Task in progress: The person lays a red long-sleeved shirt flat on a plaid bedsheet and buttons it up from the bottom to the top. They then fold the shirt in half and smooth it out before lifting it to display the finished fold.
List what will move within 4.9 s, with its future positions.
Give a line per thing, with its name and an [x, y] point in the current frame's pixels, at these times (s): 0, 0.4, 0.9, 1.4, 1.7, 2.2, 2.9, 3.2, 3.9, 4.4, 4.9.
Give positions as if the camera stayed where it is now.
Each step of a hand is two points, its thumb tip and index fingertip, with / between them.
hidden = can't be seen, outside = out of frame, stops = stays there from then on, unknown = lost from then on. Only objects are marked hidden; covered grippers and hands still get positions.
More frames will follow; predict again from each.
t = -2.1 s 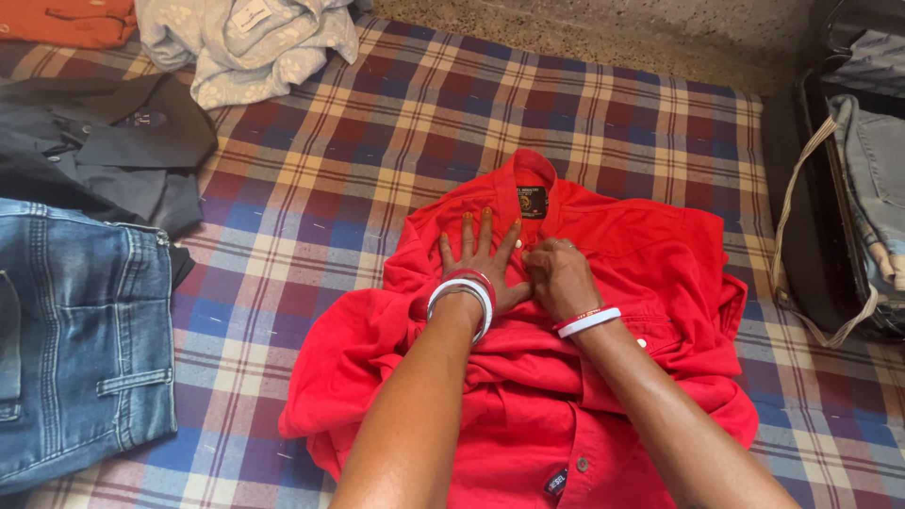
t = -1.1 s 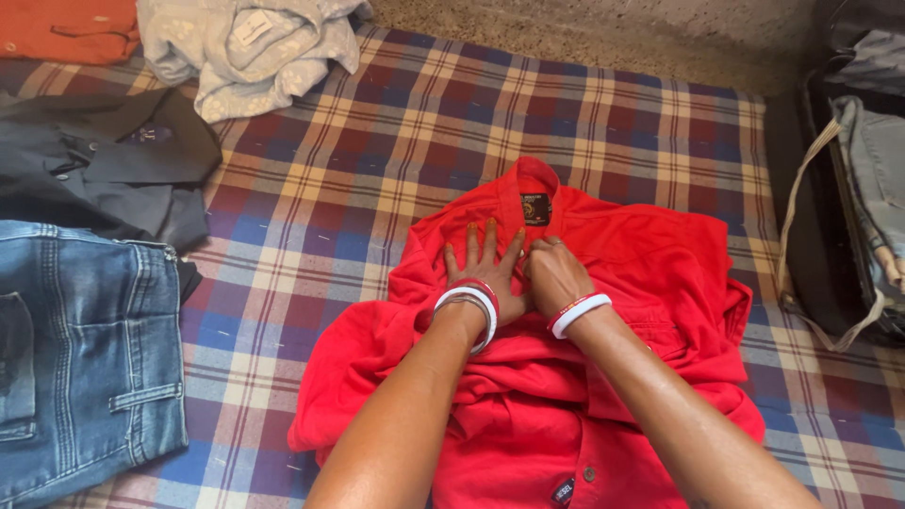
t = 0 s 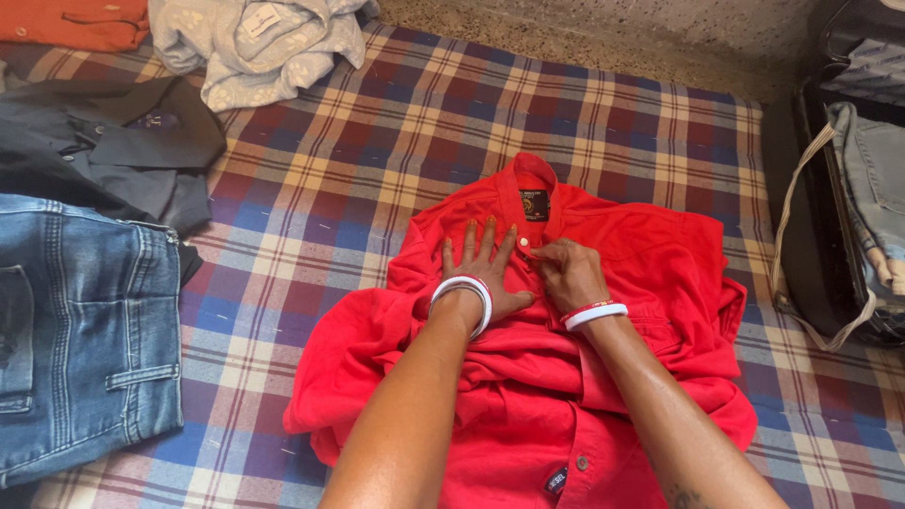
red long-sleeved shirt: [529, 353] [527, 354] [529, 354] [524, 353] [527, 349] [533, 339] [555, 299] [595, 318] [613, 260] [784, 273] hidden
left hand: [531, 302]/[512, 223] [528, 304]/[511, 225] [528, 309]/[516, 226] [519, 300]/[515, 225] [489, 236]/[491, 200] [466, 216]/[463, 187] [490, 63]/[465, 31] outside outside outside unknown
right hand: [540, 261]/[535, 248] [533, 275]/[529, 275] [532, 281]/[533, 279] [532, 278]/[526, 275] [569, 228]/[567, 219] [599, 237]/[614, 195] [718, 102]/[725, 82] [849, 29]/[864, 0] outside/[891, 41] outside unknown

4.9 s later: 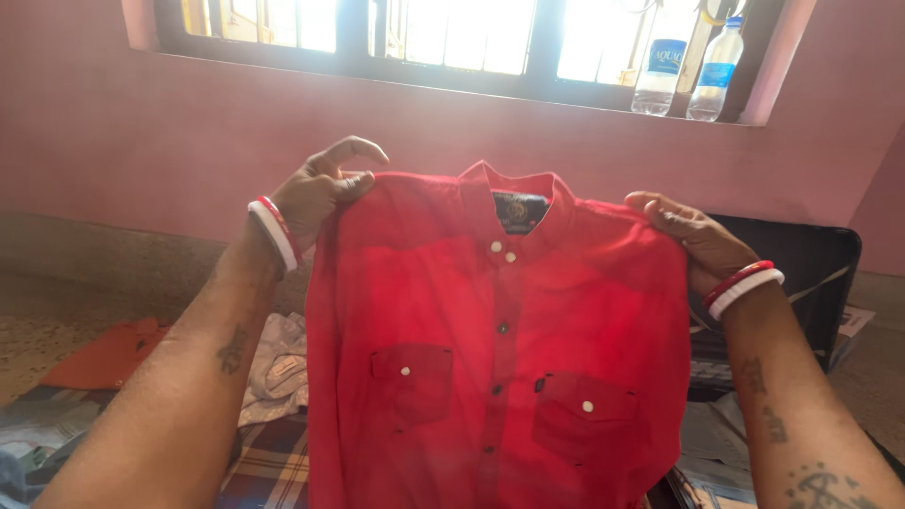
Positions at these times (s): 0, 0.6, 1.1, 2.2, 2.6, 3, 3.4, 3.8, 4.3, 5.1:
red long-sleeved shirt: [498, 361] [491, 342] [484, 376] [475, 381] [480, 379] [491, 371] [478, 342] [468, 323] [478, 332] [481, 334]
left hand: [374, 178]/[383, 166] [351, 156]/[380, 151] [350, 208]/[384, 214] [467, 213]/[489, 168] [503, 194]/[488, 161] [551, 234]/[519, 160] [482, 195]/[488, 127] [388, 167]/[401, 166] [358, 158]/[375, 158] [363, 215]/[392, 221]
right hand: [655, 205]/[633, 203] [667, 191]/[658, 183] [637, 233]/[623, 230] [495, 231]/[485, 231] [513, 208]/[517, 218] [524, 193]/[522, 186] [536, 176]/[541, 172] [616, 187]/[626, 195] [618, 197]/[590, 224] [620, 202]/[603, 207]

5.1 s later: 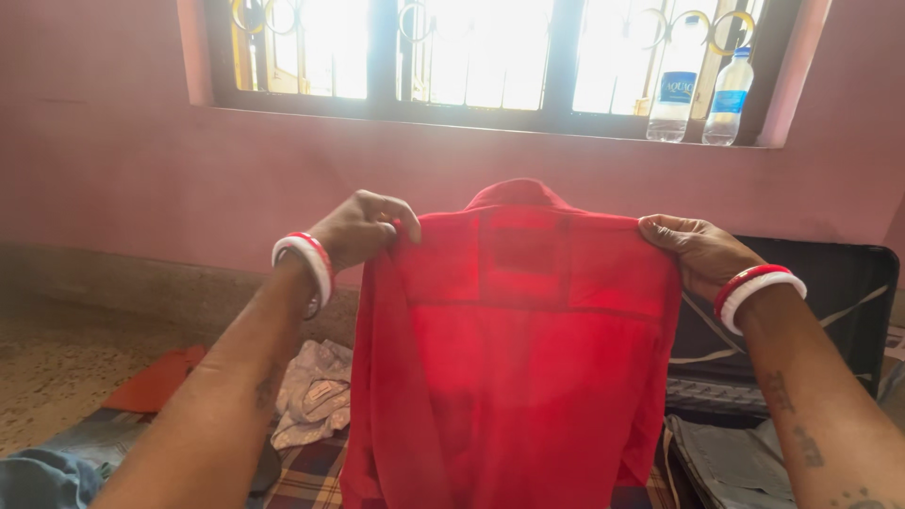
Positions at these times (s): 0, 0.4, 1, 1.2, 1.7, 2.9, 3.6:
red long-sleeved shirt: [509, 356] [501, 358] [539, 318] [585, 324] [549, 411] [505, 440] [487, 443]
left hand: [388, 237]/[416, 242] [382, 241]/[414, 241] [487, 192]/[505, 166] [506, 207]/[504, 192] [444, 358]/[468, 326] [361, 427]/[347, 388] [420, 448]/[404, 413]
right hand: [646, 219]/[628, 224] [639, 241]/[625, 249] [675, 195]/[688, 159] [695, 181]/[709, 137] [591, 273]/[582, 245] [433, 351]/[424, 317] [510, 435]/[515, 408]

